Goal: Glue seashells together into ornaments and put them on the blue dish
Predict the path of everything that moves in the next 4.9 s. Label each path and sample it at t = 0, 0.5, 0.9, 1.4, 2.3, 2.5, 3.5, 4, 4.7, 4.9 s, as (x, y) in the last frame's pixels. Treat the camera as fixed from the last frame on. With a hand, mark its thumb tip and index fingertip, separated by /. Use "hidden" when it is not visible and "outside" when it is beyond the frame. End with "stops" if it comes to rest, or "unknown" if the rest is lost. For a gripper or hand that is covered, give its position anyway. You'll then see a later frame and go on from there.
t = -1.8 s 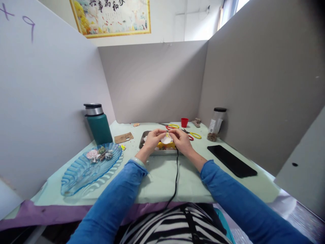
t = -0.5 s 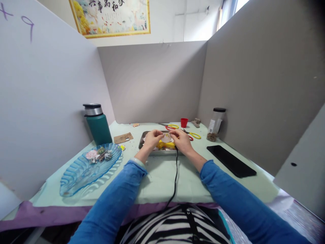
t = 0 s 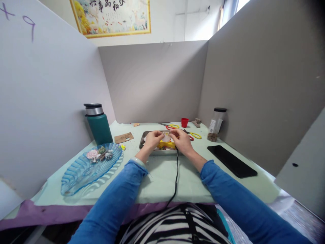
left hand: (166, 136)/(163, 136) (167, 131)/(165, 135) (168, 131)/(168, 132) (167, 133)/(167, 133) (166, 134)/(165, 137) (166, 134)/(166, 137) (166, 137)/(166, 138) (169, 138)/(168, 136) (166, 135)/(167, 137) (166, 135)/(166, 138)

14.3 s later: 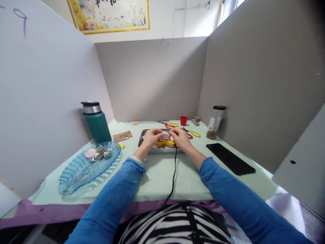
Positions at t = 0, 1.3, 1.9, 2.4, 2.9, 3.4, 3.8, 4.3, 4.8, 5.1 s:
purple-and-white striped seashell ornament: (166, 136) (165, 135) (165, 136) (167, 135) (167, 136) (167, 135) (165, 133) (166, 130) (162, 132) (158, 130)
left hand: (165, 133)/(163, 134) (164, 132)/(164, 132) (164, 132)/(164, 132) (167, 133)/(165, 135) (168, 133)/(165, 135) (168, 133)/(165, 135) (166, 131)/(164, 133) (168, 133)/(167, 130) (164, 132)/(164, 131) (158, 131)/(156, 130)
right hand: (171, 132)/(169, 135) (167, 134)/(168, 136) (167, 134)/(167, 135) (168, 133)/(167, 134) (168, 133)/(167, 135) (168, 133)/(167, 135) (166, 135)/(167, 137) (169, 132)/(167, 131) (166, 135)/(164, 133) (165, 141)/(167, 138)

